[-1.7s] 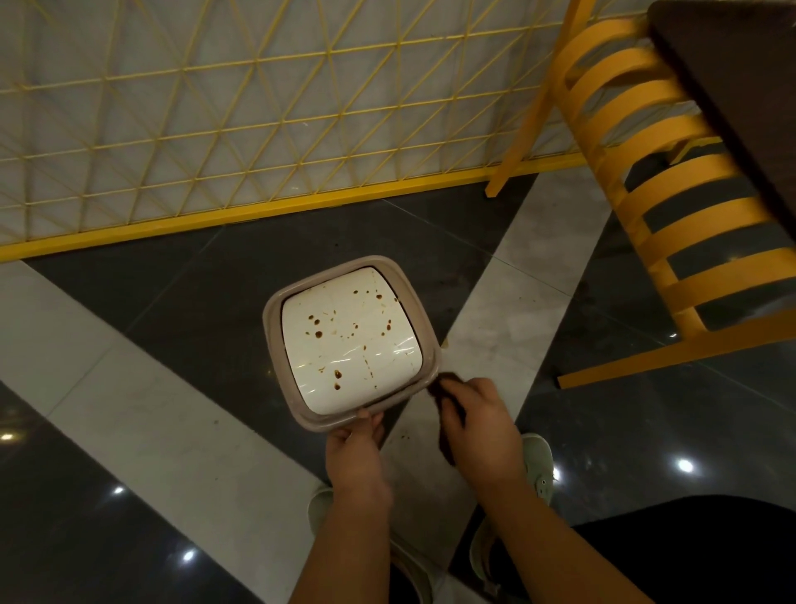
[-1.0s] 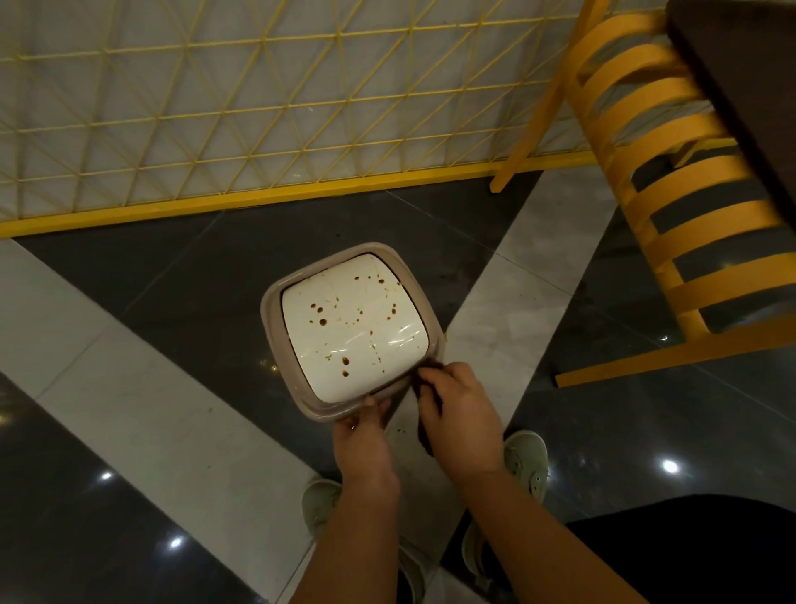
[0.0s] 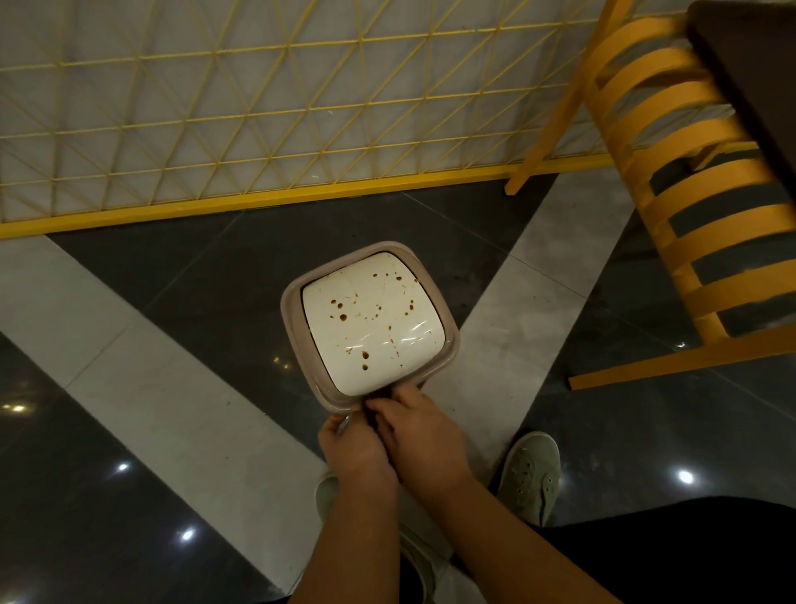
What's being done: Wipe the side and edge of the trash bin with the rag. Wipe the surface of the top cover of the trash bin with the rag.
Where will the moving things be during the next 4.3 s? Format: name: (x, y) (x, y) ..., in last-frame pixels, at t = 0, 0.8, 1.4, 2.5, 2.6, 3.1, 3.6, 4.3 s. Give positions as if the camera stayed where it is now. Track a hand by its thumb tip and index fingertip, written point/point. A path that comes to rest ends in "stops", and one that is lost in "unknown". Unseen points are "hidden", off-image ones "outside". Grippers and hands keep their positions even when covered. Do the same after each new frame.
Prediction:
beige trash bin with white lid: (371, 325) (368, 318) (364, 318) (363, 321) (368, 319) (399, 324) (406, 308) (408, 304)
dark brown rag: (377, 408) (450, 376) (461, 372) (443, 364) (447, 357) (472, 348) (469, 346) (454, 393)
left hand: (372, 406)/(359, 402) (366, 398)/(343, 399) (327, 397)/(281, 400) (355, 377)/(325, 296) (364, 376)/(332, 298) (402, 379)/(372, 305) (426, 371)/(381, 295) (425, 350)/(387, 298)
right hand: (376, 417)/(367, 398) (455, 357)/(445, 346) (487, 347)/(486, 326) (445, 341)/(458, 319) (452, 330)/(466, 307) (477, 326)/(485, 304) (471, 327)/(474, 306) (455, 375)/(457, 359)

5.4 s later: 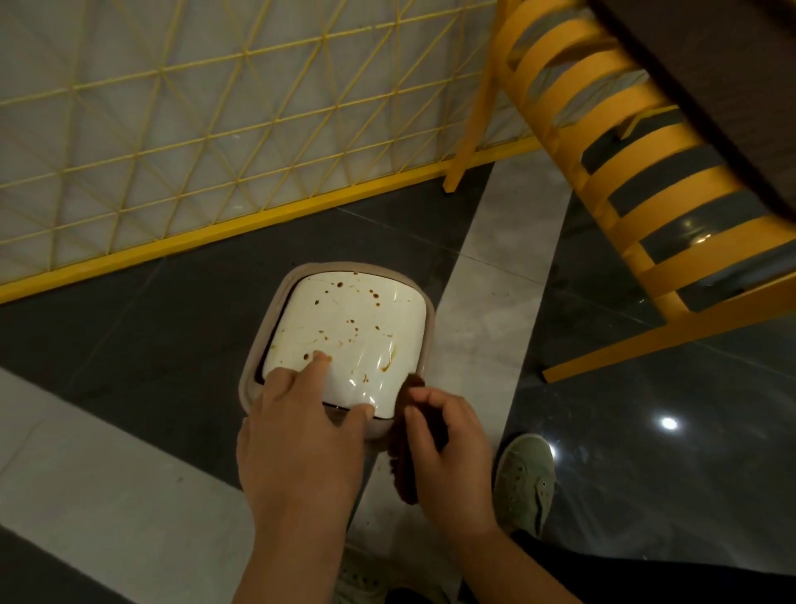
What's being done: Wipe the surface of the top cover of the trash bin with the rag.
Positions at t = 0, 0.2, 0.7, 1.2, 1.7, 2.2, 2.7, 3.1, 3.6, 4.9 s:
dark brown rag: (407, 436) (388, 384) (385, 373) (392, 410) (397, 446) (420, 397) (422, 397) (433, 390) (364, 379) (380, 367)
right hand: (408, 407)/(407, 388) (388, 373)/(381, 355) (383, 359)/(376, 340) (392, 386)/(389, 365) (408, 406)/(405, 388) (426, 361)/(422, 348) (423, 360)/(418, 347) (429, 370)/(416, 350) (368, 398)/(354, 383) (392, 401)/(372, 382)

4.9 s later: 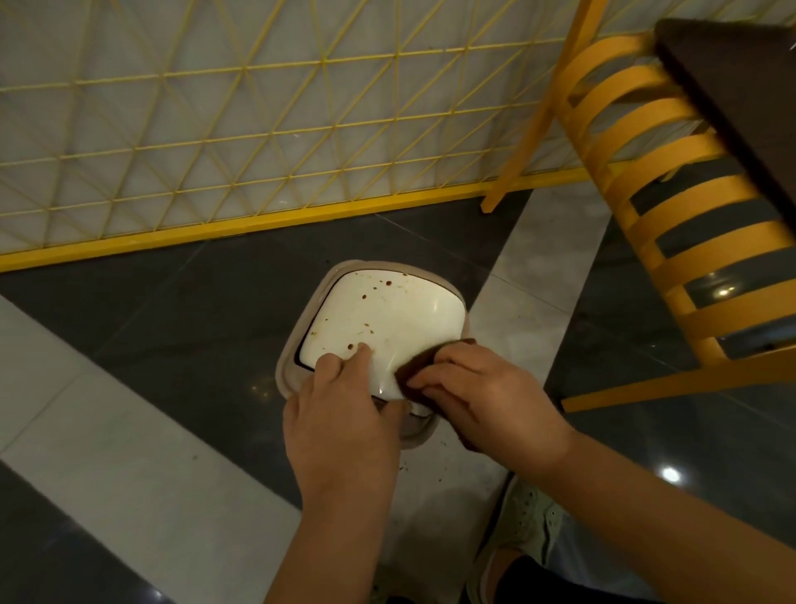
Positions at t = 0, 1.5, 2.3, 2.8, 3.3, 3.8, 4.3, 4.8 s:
dark brown rag: (424, 371) (398, 337) (439, 300) (449, 304) (431, 342) (429, 428) (423, 374) (453, 296)
left hand: (401, 388)/(360, 331) (402, 387)/(361, 333) (402, 392)/(358, 333) (404, 394)/(358, 334) (406, 394)/(362, 334) (405, 394)/(359, 334) (405, 383)/(360, 323) (398, 397)/(301, 322)
right hand: (431, 405)/(415, 384) (417, 356)/(401, 332) (450, 312)/(441, 287) (456, 314)/(451, 289) (442, 349)/(433, 326) (434, 428)/(435, 410) (432, 384)/(419, 361) (446, 272)/(431, 269)

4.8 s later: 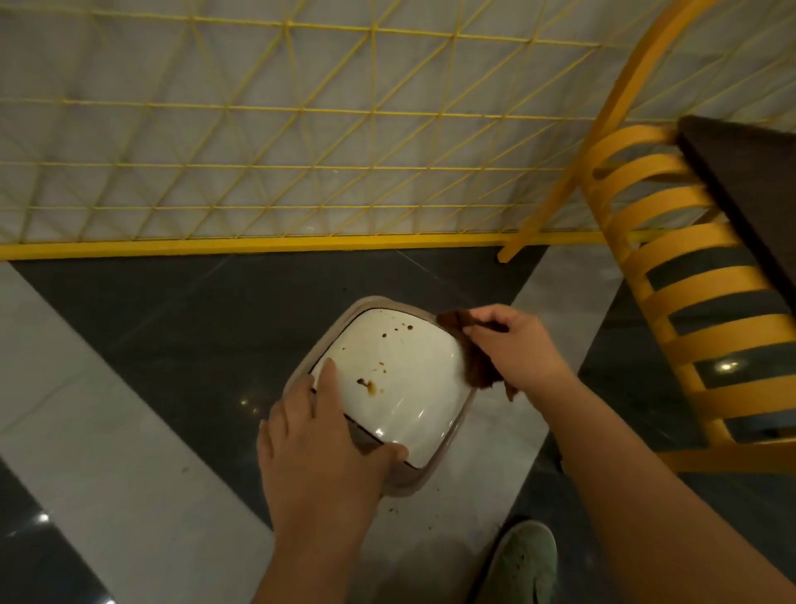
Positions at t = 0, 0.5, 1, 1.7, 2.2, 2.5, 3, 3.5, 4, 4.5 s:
beige trash bin with white lid: (387, 386) (333, 410) (335, 407) (337, 405) (341, 402) (341, 403) (344, 399) (341, 402) (334, 400) (333, 400)
dark brown rag: (471, 345) (431, 468) (396, 385) (373, 393) (419, 414) (366, 429) (350, 434) (410, 443) (398, 432) (378, 414)
left hand: (409, 439)/(325, 352) (280, 434)/(250, 392) (355, 445)/(259, 358) (356, 442)/(266, 351) (326, 440)/(271, 363) (343, 434)/(279, 352) (341, 426)/(282, 342) (323, 437)/(287, 352) (329, 452)/(285, 351) (329, 447)/(283, 348)
right hand: (466, 321)/(453, 316) (435, 444)/(420, 434) (391, 402)/(376, 384) (376, 409)/(362, 393) (408, 398)/(399, 378) (360, 467)/(352, 433) (345, 467)/(335, 447) (402, 435)/(394, 410) (394, 434)/(384, 413) (375, 428)/(364, 410)

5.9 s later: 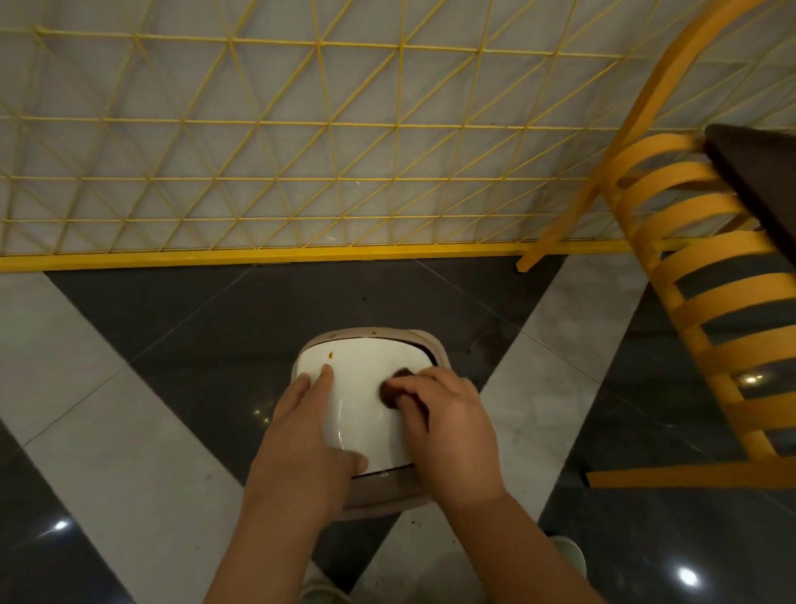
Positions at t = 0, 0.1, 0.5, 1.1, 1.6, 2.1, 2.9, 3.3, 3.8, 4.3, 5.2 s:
beige trash bin with white lid: (367, 407) (367, 408) (375, 429) (376, 428) (378, 424) (379, 424) (372, 422) (373, 416) (377, 414) (386, 417) (396, 406)
dark brown rag: (396, 389) (411, 416) (400, 495) (404, 376) (409, 386) (383, 354) (452, 391) (344, 391) (343, 375) (393, 344) (473, 403)
left hand: (362, 454)/(318, 358) (358, 456)/(315, 356) (351, 468)/(313, 393) (359, 462)/(316, 378) (353, 452)/(319, 366) (353, 452)/(322, 369) (351, 447)/(289, 400) (339, 428)/(316, 391) (330, 416)/(311, 382) (347, 426)/(306, 375) (355, 410)/(321, 352)
right hand: (397, 393)/(382, 378) (410, 422)/(393, 408) (399, 521)/(387, 499) (401, 381)/(390, 366) (410, 393)/(399, 379) (392, 353)/(378, 349) (447, 374)/(435, 367) (346, 431)/(331, 395) (326, 402)/(310, 382) (390, 361)/(383, 346) (472, 390)/(466, 375)

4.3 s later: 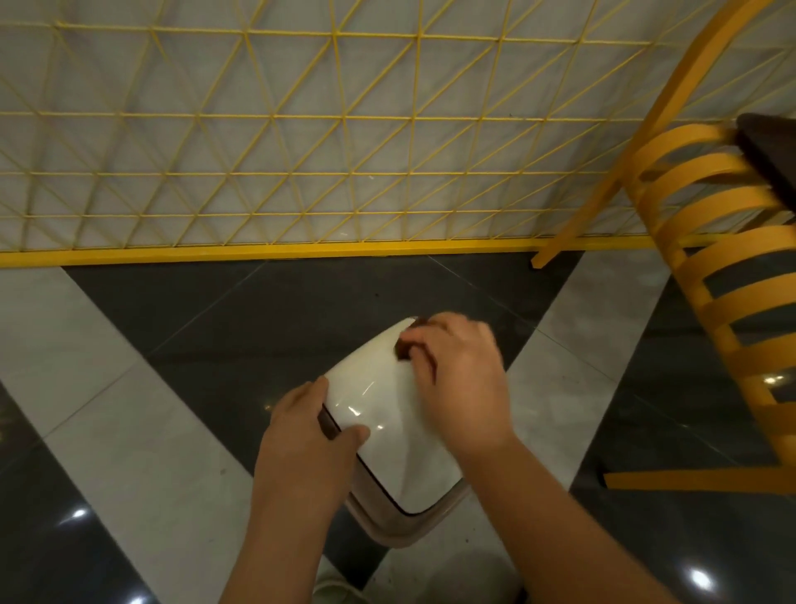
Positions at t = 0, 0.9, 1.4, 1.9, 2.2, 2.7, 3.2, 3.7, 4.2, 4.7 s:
beige trash bin with white lid: (403, 415) (414, 404) (412, 395) (412, 393) (413, 395) (413, 394) (414, 393) (415, 394) (409, 395) (409, 384)
dark brown rag: (410, 341) (492, 402) (498, 428) (463, 451) (465, 466) (475, 462) (468, 466) (508, 449) (506, 445) (501, 457)
left hand: (364, 424)/(322, 372) (372, 408)/(337, 348) (406, 407)/(359, 332) (396, 395)/(358, 332) (394, 397)/(359, 333) (393, 400)/(360, 333) (396, 400)/(362, 334) (397, 400)/(363, 334) (372, 430)/(324, 362) (361, 410)/(329, 339)
right hand: (407, 358)/(400, 343) (491, 389)/(485, 373) (493, 415)/(496, 398) (447, 458)/(449, 440) (461, 491)/(460, 472) (476, 480)/(472, 463) (464, 458)/(464, 441) (512, 465)/(503, 447) (496, 447)/(509, 413) (505, 458)/(509, 430)

